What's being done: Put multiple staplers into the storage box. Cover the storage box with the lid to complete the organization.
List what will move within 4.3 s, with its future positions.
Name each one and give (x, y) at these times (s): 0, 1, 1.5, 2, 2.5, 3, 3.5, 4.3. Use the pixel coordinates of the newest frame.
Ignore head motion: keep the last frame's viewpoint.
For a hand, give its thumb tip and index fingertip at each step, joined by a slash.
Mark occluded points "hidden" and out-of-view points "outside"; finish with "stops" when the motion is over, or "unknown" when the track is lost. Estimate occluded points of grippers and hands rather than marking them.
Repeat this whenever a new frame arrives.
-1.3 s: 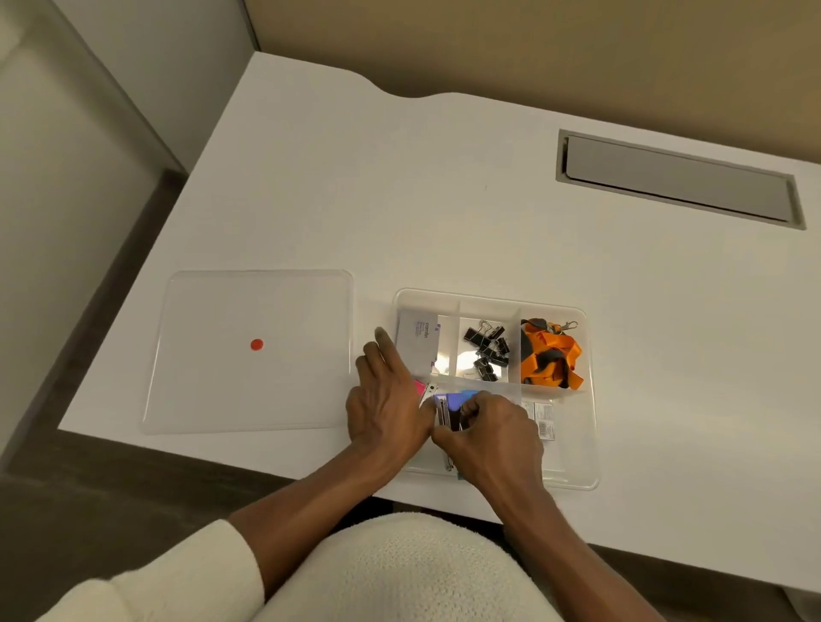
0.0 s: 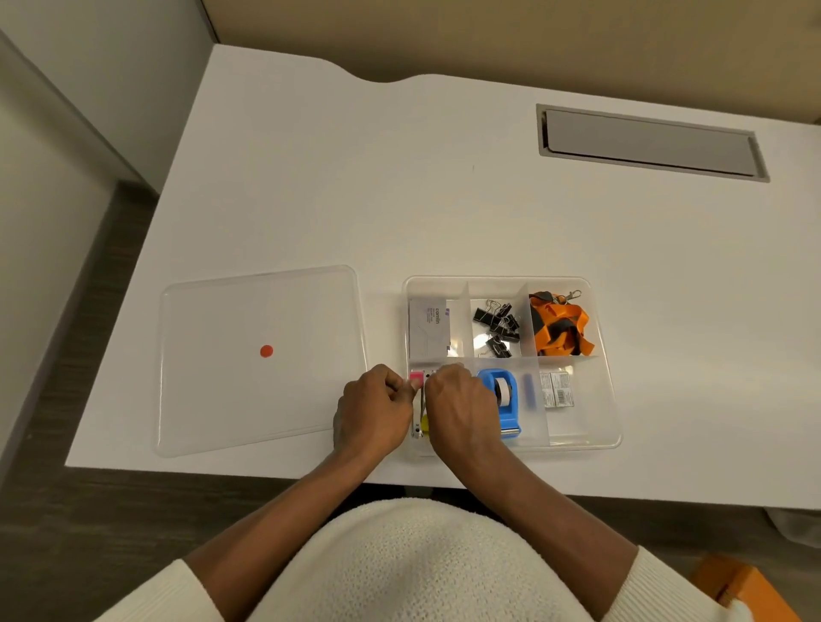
clear plastic lid with red dot: (264, 355) (264, 355) (264, 355) (261, 342) (431, 324) (509, 362) stops
pink and yellow mini stapler: (419, 404) (424, 394) (424, 382) (424, 382) (424, 382) (424, 382) hidden hidden
left hand: (414, 376)/(403, 386) (410, 366)/(401, 371) (243, 343)/(176, 350) (223, 334)/(156, 341) (378, 316)/(326, 299) (468, 378)/(426, 338) (484, 369)/(433, 307) (487, 374)/(436, 306)
right hand: (440, 405)/(445, 385) (448, 421)/(441, 394) (321, 377)/(351, 332) (287, 358)/(336, 302) (469, 352)/(512, 308) (547, 396)/(599, 356) (545, 371)/(591, 318) (535, 380)/(577, 324)

